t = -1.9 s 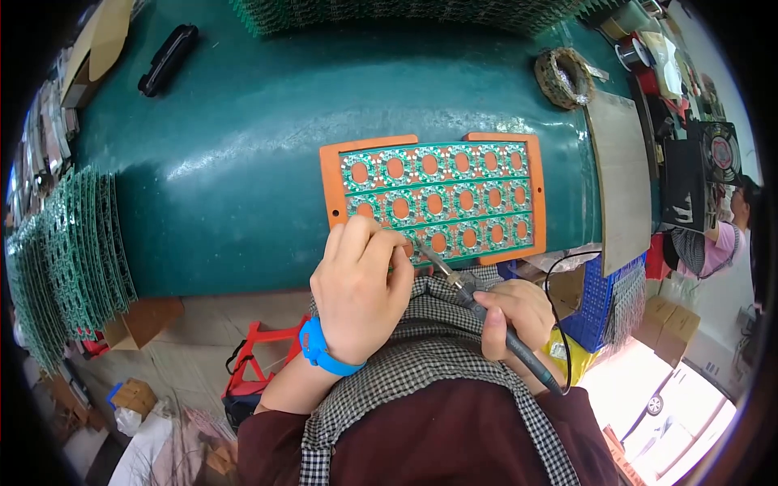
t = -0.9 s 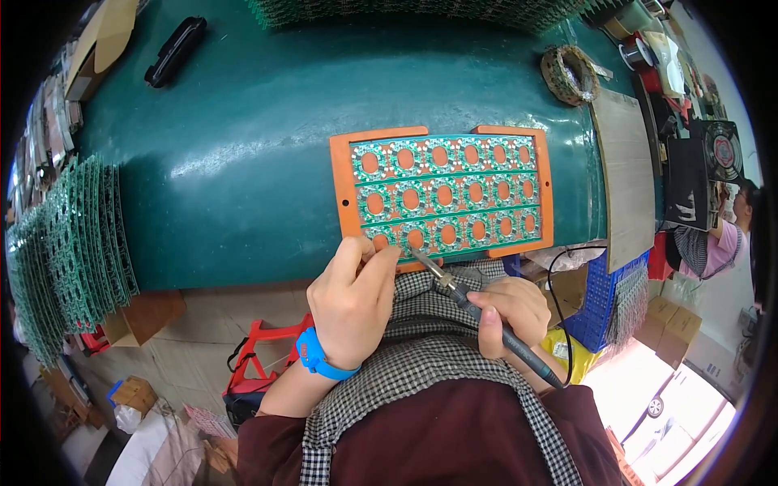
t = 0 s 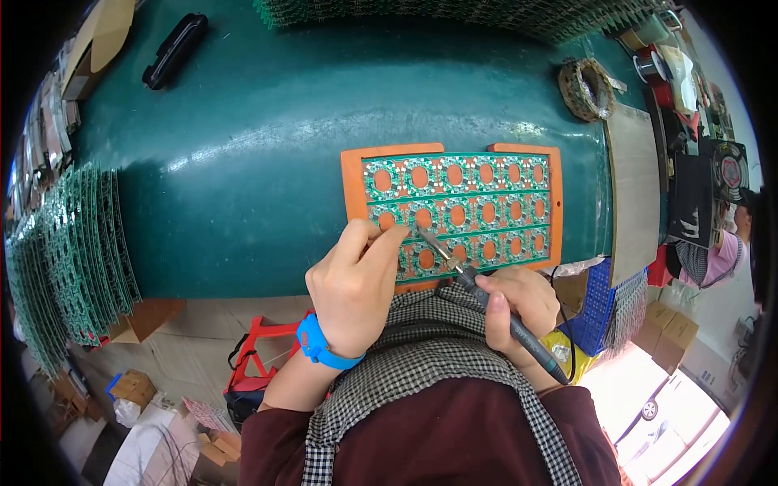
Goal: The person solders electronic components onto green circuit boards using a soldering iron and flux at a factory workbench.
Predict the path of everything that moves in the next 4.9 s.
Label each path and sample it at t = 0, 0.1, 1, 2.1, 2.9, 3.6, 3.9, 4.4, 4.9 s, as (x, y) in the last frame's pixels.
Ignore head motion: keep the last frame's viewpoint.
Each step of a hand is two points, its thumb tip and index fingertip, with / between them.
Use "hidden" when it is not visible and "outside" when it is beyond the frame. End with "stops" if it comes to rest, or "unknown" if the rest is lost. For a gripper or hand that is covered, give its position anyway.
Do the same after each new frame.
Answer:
soldering iron: (489, 299) (490, 299) (491, 260) (487, 292) (480, 332) (468, 340) (462, 339) (466, 328) (458, 303)
thin solder wire: (411, 228) (412, 228) (406, 191) (390, 218) (397, 255) (376, 269) (380, 273) (369, 259) (373, 234)
left hand: (389, 249)/(396, 233) (389, 247)/(396, 231) (391, 207)/(392, 193) (372, 237)/(375, 224) (378, 273)/(384, 261) (362, 284)/(363, 277) (369, 284)/(368, 279) (355, 273)/(354, 262) (360, 247)/(357, 238)
right hand: (487, 290)/(485, 278) (490, 291)/(487, 279) (488, 250)/(485, 239) (487, 282)/(482, 270) (479, 321)/(475, 313) (463, 327)/(458, 317) (455, 324)/(451, 316) (466, 323)/(461, 312) (454, 292)/(449, 282)

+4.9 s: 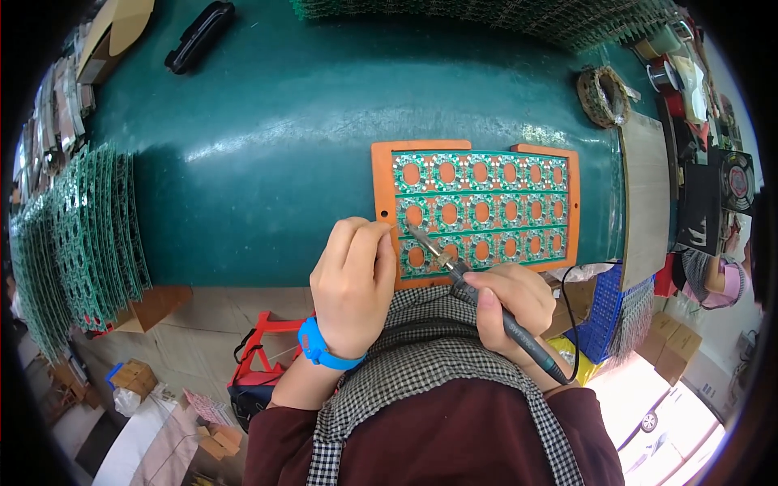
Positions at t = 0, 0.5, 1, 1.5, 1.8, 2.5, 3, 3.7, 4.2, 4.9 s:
soldering iron: (480, 296) (492, 271) (480, 262) (567, 245) (632, 177) (585, 185) (594, 208) (610, 171) (626, 208) (652, 218)
green circuit board panel: (483, 211) (483, 211) (483, 211) (483, 211) (483, 211) (483, 211) (490, 198) (504, 197) (493, 244) (79, 244)
thin solder wire: (396, 226) (384, 194) (398, 189) (379, 208) (373, 216) hidden hidden hidden hidden hidden
left hand: (382, 239)/(381, 229) (373, 208)/(372, 200) (379, 201)/(384, 192) (376, 215)/(375, 207) (384, 221)/(374, 227) (391, 210)/(369, 218) (401, 197)/(380, 205) (404, 200)/(389, 212) (411, 301)/(398, 230) (95, 305)/(82, 292)
right hand: (476, 285)/(472, 275) (488, 263)/(487, 251) (470, 251)/(467, 235) (570, 234)/(569, 221) (611, 166)/(632, 152) (569, 190)/(573, 179) (575, 203)/(588, 194) (575, 198)/(593, 172) (599, 220)/(610, 195) (631, 223)/(635, 202)

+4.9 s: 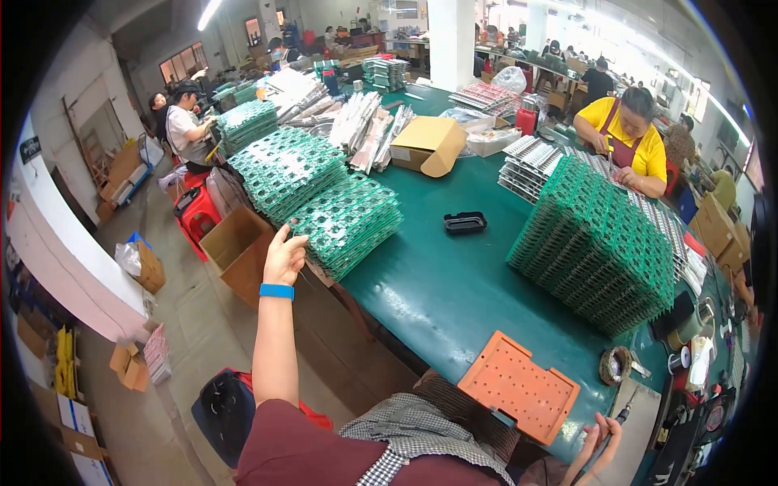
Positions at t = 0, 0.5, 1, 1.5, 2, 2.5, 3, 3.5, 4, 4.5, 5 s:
soldering iron: (614, 429) (691, 437) (686, 319) (695, 312) (683, 426) (604, 375) (560, 432) (578, 402) (575, 397) (573, 401) outside
green circuit board panel: hidden (659, 261) (659, 261) (662, 260) (626, 351) (545, 357) (521, 388) (522, 388) (520, 387) (525, 388) (528, 387)
left hand: (305, 238)/(292, 220) (297, 231)/(283, 217) (284, 274)/(285, 265) (303, 282)/(307, 274) (363, 289)/(367, 282) (370, 309)/(379, 310) (448, 372)/(459, 365) (468, 389)/(499, 392) (474, 390)/(498, 393) (458, 377)/(485, 377) (476, 424)/(477, 462)
right hand: (597, 429)/(605, 419) (696, 416)/(699, 407) (672, 296)/(682, 293) (677, 289)/(688, 285) (668, 404)/(685, 390) (589, 392)/(590, 379) (537, 446)/(544, 438) (558, 420)/(568, 402) (557, 415)/(565, 395) (558, 419)/(565, 397) outside

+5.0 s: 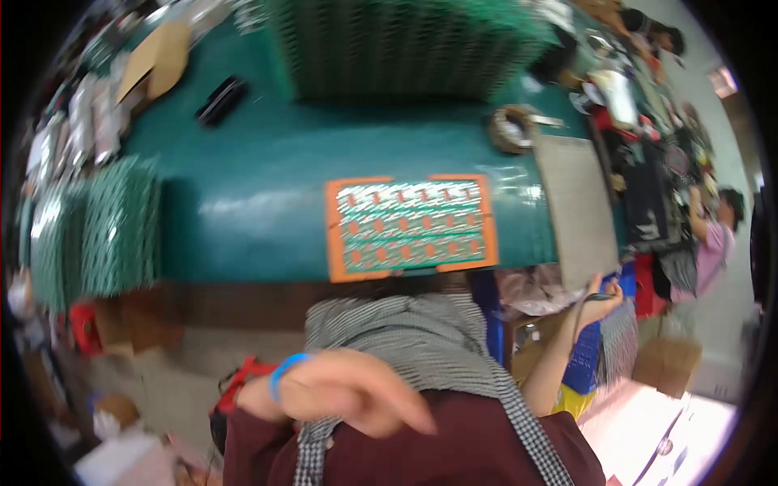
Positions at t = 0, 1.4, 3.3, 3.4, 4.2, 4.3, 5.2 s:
soldering iron: (602, 295) (523, 201) (599, 302) (597, 298) (528, 148) (513, 139) (521, 250)
flat grey rectangular board: (579, 207) (404, 234) (564, 210) stops
thin solder wire: hidden hidden (105, 232) (93, 235) (451, 188) (453, 190) (458, 197)
left hand: (347, 399)/(400, 428) (292, 247)/(288, 227) (128, 226)/(130, 205) (112, 222)/(115, 199) (444, 201)/(445, 196) (444, 202)/(445, 197) (446, 208)/(453, 196)
right hand: (598, 273)/(613, 281) (508, 220)/(518, 217) (606, 304)/(608, 290) (603, 311)/(602, 284) (510, 148)/(515, 131) (498, 141)/(500, 126) (513, 249)/(518, 239)

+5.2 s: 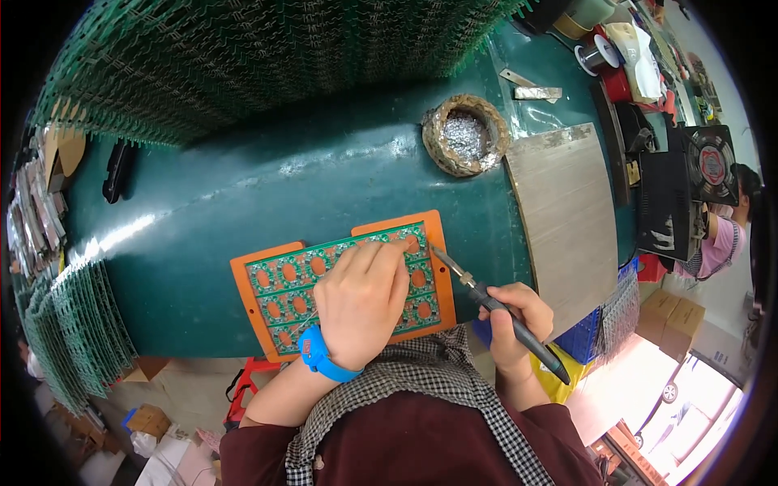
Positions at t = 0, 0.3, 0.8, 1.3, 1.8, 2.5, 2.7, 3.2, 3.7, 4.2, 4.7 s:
soldering iron: (496, 309) (493, 301) (494, 300) (506, 324) (494, 331) (494, 356) (492, 359) (488, 360) (488, 364) (480, 368) (492, 368)
thin solder wire: (412, 244) (416, 242) (417, 241) (416, 271) (422, 275) (427, 301) (427, 301) (426, 302) (430, 301) (409, 311) (403, 315)
left hand: (395, 261)/(403, 246) (398, 264)/(408, 245) (398, 261)/(409, 243) (395, 285)/(407, 269) (402, 294)/(413, 277) (408, 318)/(419, 303) (407, 320)/(419, 304) (408, 320)/(421, 303) (408, 317)/(420, 304) (396, 323)/(400, 317) (391, 327)/(395, 320)
right hand: (486, 306)/(494, 292) (477, 294)/(485, 283) (476, 293)/(481, 279) (503, 318)/(503, 304) (489, 320)/(486, 311) (493, 346)/(489, 339) (491, 350)/(488, 341) (483, 347)/(483, 340) (478, 352)/(478, 342) (473, 354)/(471, 347) (490, 357)/(487, 347)

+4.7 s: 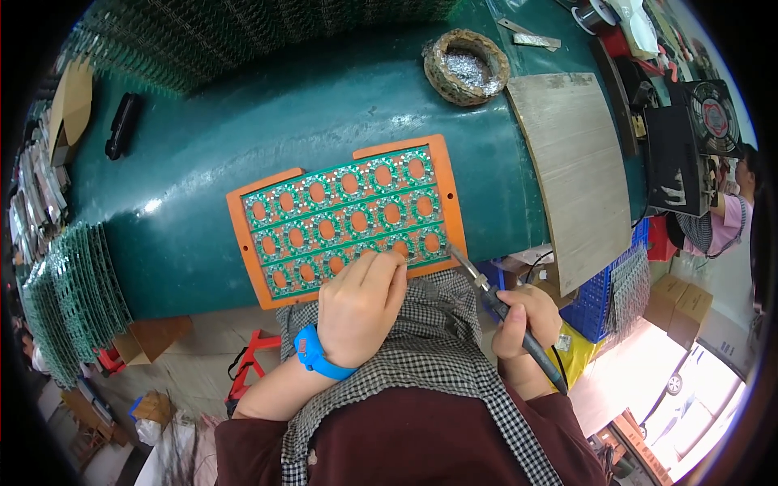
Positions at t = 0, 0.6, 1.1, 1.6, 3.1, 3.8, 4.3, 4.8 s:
soldering iron: (507, 315) (503, 291) (493, 279) (499, 257) (490, 245) (483, 280) (481, 289) (478, 312)
thin solder wire: (408, 255) (412, 227) (411, 216) (401, 192) (396, 190) (398, 212) (403, 216) (408, 244)
left hand: (396, 270)/(400, 260) (392, 241)/(396, 230) (395, 231)/(398, 218) (380, 206)/(387, 191) (374, 210)/(380, 194) (379, 230)/(387, 213) (379, 238)/(388, 221) (391, 260)/(399, 247)
right hand: (505, 301)/(501, 291) (502, 282)/(500, 271) (484, 266)/(483, 254) (492, 245)/(490, 233) (485, 230)/(483, 222) (484, 264)/(477, 255) (475, 275)/(471, 267) (476, 299)/(470, 290)

